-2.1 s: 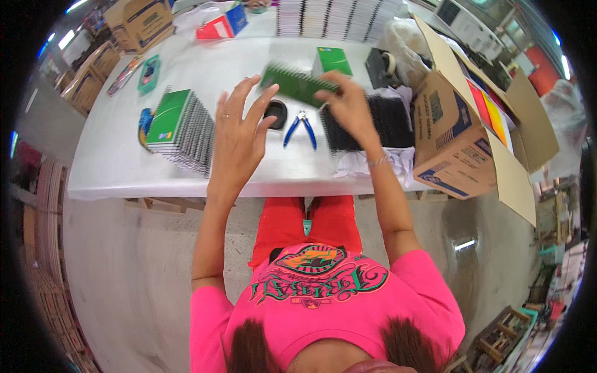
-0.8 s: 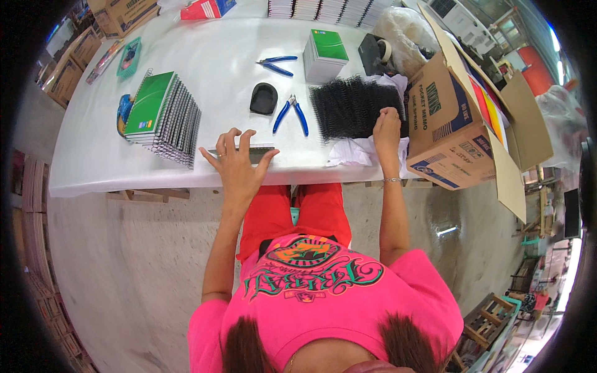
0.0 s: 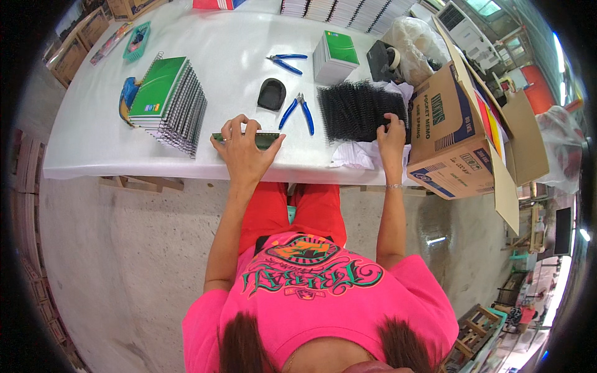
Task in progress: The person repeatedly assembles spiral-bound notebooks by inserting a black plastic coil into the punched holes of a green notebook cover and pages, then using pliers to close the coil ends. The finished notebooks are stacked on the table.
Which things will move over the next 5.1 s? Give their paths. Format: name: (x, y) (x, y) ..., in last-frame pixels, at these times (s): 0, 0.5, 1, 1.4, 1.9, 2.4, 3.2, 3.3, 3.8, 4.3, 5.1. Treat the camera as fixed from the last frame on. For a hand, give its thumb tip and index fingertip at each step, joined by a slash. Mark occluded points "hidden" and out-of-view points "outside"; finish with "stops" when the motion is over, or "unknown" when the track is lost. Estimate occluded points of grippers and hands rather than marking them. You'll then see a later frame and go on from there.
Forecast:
black spiral coil: hidden hidden (406, 114) (392, 115) (301, 129) (302, 135) (297, 133) (295, 133) (307, 153) (307, 152) (310, 163)
black rounded rubber pad: (271, 94) (271, 94) (271, 94) (271, 94) (271, 94) (271, 94) (271, 94) (271, 94) (276, 95) (285, 90) (288, 140)
left hand: (279, 140)/(257, 131) (277, 140)/(257, 133) (278, 139)/(257, 131) (277, 139)/(257, 130) (281, 139)/(260, 128) (281, 140)/(261, 128) (264, 132)/(240, 112) (262, 130)/(235, 114) (270, 146)/(238, 117) (268, 147)/(237, 118) (271, 154)/(230, 111)
right hand: (382, 128)/(387, 115) (381, 127)/(388, 119) (404, 120)/(409, 114) (395, 112)/(405, 101) (294, 134)/(291, 125) (288, 136)/(286, 126) (281, 130)/(286, 126) (279, 130)/(284, 127) (281, 112)/(280, 95) (284, 100)/(286, 81) (296, 149)/(291, 143)

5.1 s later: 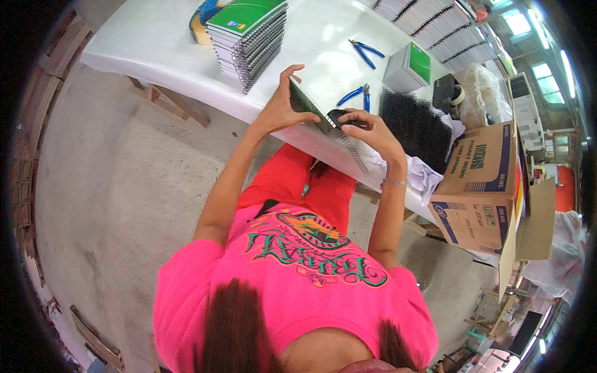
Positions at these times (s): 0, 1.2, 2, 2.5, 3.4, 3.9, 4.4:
green pocket notebook: (310, 105) (304, 107) (300, 108) (302, 102) (311, 94) stops
black spiral coil: (352, 149) (337, 148) (330, 138) (327, 124) (319, 86) stops
black rounded rubber pad: (341, 119) (336, 121) (327, 111) (320, 95) (335, 79) stops
blue-handled pliers: (358, 97) (358, 97) (358, 97) (358, 97) (351, 96) (360, 102) (335, 121)
left hand: (320, 125)/(299, 68) (314, 127)/(302, 73) (313, 129)/(301, 76) (314, 129)/(303, 76) (294, 89)/(289, 80) (294, 86)/(290, 83) (295, 93)/(294, 85)
right hand: (346, 131)/(342, 124) (342, 143)/(333, 129) (330, 128)/(325, 115) (325, 107)/(321, 99) (340, 97)/(362, 88) (359, 94)/(375, 84) (318, 123)/(341, 92)

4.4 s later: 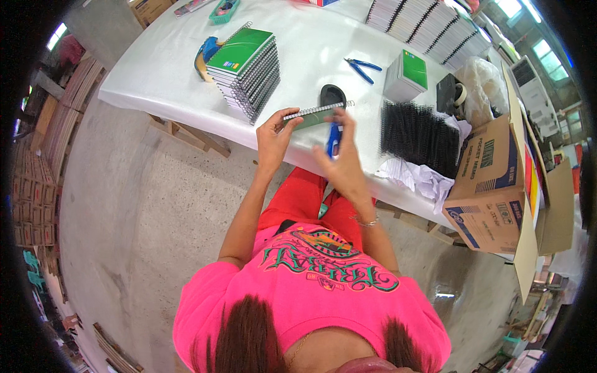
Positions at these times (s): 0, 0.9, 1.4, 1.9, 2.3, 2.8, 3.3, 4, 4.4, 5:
green pocket notebook: (312, 117) (314, 117) (302, 107) (230, 22) (241, 47) stops
green pocket notebook: (414, 69) (414, 69) (414, 69) (414, 69) (414, 69) (414, 69) (414, 69) (414, 69) (413, 68) (357, 112)
black spiral coil: (318, 109) (315, 109) (304, 95) (243, 9) (257, 49) (257, 55) stops
blue-handled pliers: (334, 140) (299, 145) (341, 144) (365, 104) stops
left hand: (298, 119)/(296, 111) (290, 128)/(296, 113) (285, 112)/(285, 98) outside (271, 20)/(280, 31) (276, 33)/(281, 38) (280, 41)/(278, 40) (285, 39)/(278, 34) (324, 68)/(326, 59) (351, 112)/(363, 103)
right hand: (320, 144)/(337, 111) (297, 150)/(301, 129) (337, 127)/(327, 123) (355, 100)/(372, 92) (355, 102)/(366, 94) (355, 103)/(364, 96) (355, 102)/(364, 95) (364, 97)/(374, 89) (419, 77)/(422, 82) (377, 126)/(375, 109)

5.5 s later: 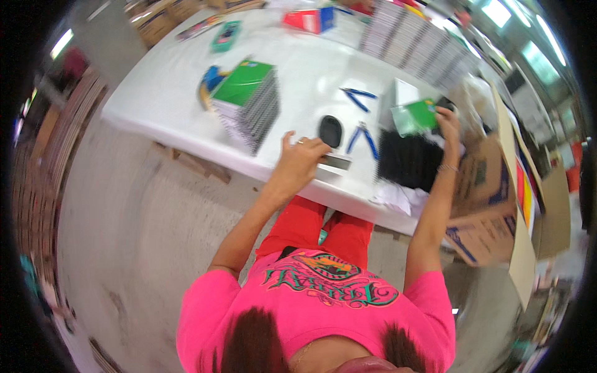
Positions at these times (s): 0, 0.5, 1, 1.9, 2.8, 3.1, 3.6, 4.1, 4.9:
green pocket notebook: (322, 160) (320, 162) (320, 163) (316, 163) (316, 161) (316, 161) (315, 160) (314, 163) (308, 163)
green notebook cover sheet: (415, 116) (398, 94) stops
black spiral coil: hidden hidden hidden (430, 173) (354, 174) (351, 169) (349, 172) (357, 188) (348, 196)
black rounded rubber pad: (329, 131) (329, 131) (329, 131) (329, 131) (329, 131) (329, 131) (329, 131) (332, 139) (341, 167)
left hand: (315, 158)/(326, 152) (322, 171)/(326, 157) (346, 177)/(328, 159) (341, 173)/(328, 161) (339, 174)/(327, 160) (337, 170)/(327, 156) (320, 160)/(306, 141) (319, 167)/(302, 141) (312, 169)/(297, 144)
right hand: (433, 112)/(434, 107) (441, 126)/(445, 120) (438, 174)/(443, 169) (428, 168)/(429, 166) (348, 172)/(350, 169) (348, 167)/(350, 166) (343, 164)/(344, 163) (332, 154)/(339, 142) (345, 179)/(344, 175)

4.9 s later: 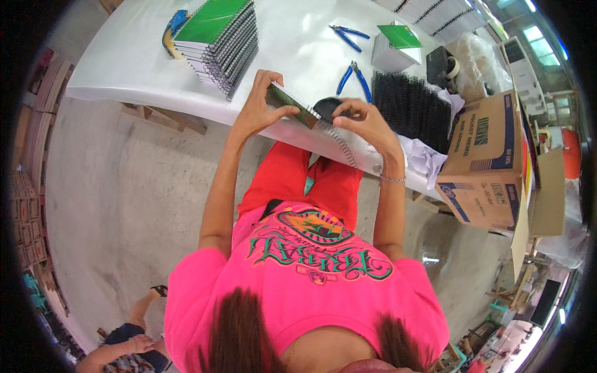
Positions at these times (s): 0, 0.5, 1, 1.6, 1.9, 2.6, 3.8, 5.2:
green pocket notebook: (293, 105) (299, 106) (300, 109) (296, 113) (297, 112) (301, 114) (298, 96) (258, 31)
black spiral coil: (340, 143) (337, 136) (336, 135) (325, 135) (326, 132) (312, 120) (310, 88) (254, 5)
black rounded rubber pad: (332, 110) (331, 108) (329, 105) (322, 111) (313, 107) (306, 94) (308, 74) (308, 74)
blue-handled pliers: (354, 79) (354, 79) (354, 79) (354, 79) (354, 79) (354, 79) (332, 108) (351, 75)
left hand: (298, 113)/(280, 84) (305, 116)/(283, 67) (305, 122)/(287, 72) (306, 125)/(289, 75) (308, 123)/(289, 73) (308, 127)/(293, 75) (284, 93)/(281, 86) (225, 33)/(217, 20)
right hand: (337, 124)/(335, 119) (337, 119)/(339, 116) (338, 118)/(341, 115) (333, 124)/(335, 119) (325, 112)/(328, 107) (314, 106)/(319, 101) (320, 115)/(335, 81) (341, 80)/(352, 66)

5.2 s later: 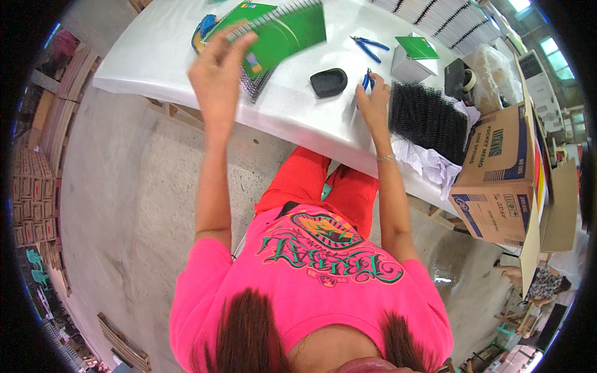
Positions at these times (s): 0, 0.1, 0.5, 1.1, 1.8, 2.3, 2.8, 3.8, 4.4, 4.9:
green pocket notebook: (280, 37) (256, 13) (238, 21) stops
green pocket notebook: (425, 62) (425, 62) (425, 62) (425, 62) (425, 62) (419, 54) (411, 54) (337, 114) stops
green notebook cover sheet: (417, 48) (417, 48) (417, 48) (417, 48) (417, 48) (416, 49) (409, 54) (338, 116) stops
black spiral coil: (275, 14) (221, 2) (222, 5) (229, 12) stops
left hand: (251, 39)/(243, 27) (227, 12)/(218, 5) (203, 23)/(197, 27) (210, 28)/(203, 31) (186, 39)/(180, 39) (278, 67)/(282, 63) (327, 99)/(338, 91) (339, 123)/(337, 103) (367, 127)/(343, 104) (355, 120)/(347, 108)
right hand: (359, 90)/(370, 76) (357, 89)/(370, 76) (353, 90)/(365, 78) (353, 91)/(365, 78) (418, 62)/(436, 62) (412, 49)/(428, 58) (420, 65)/(425, 50) (425, 126)/(435, 122) (435, 128)/(440, 125) (445, 132)/(449, 129)

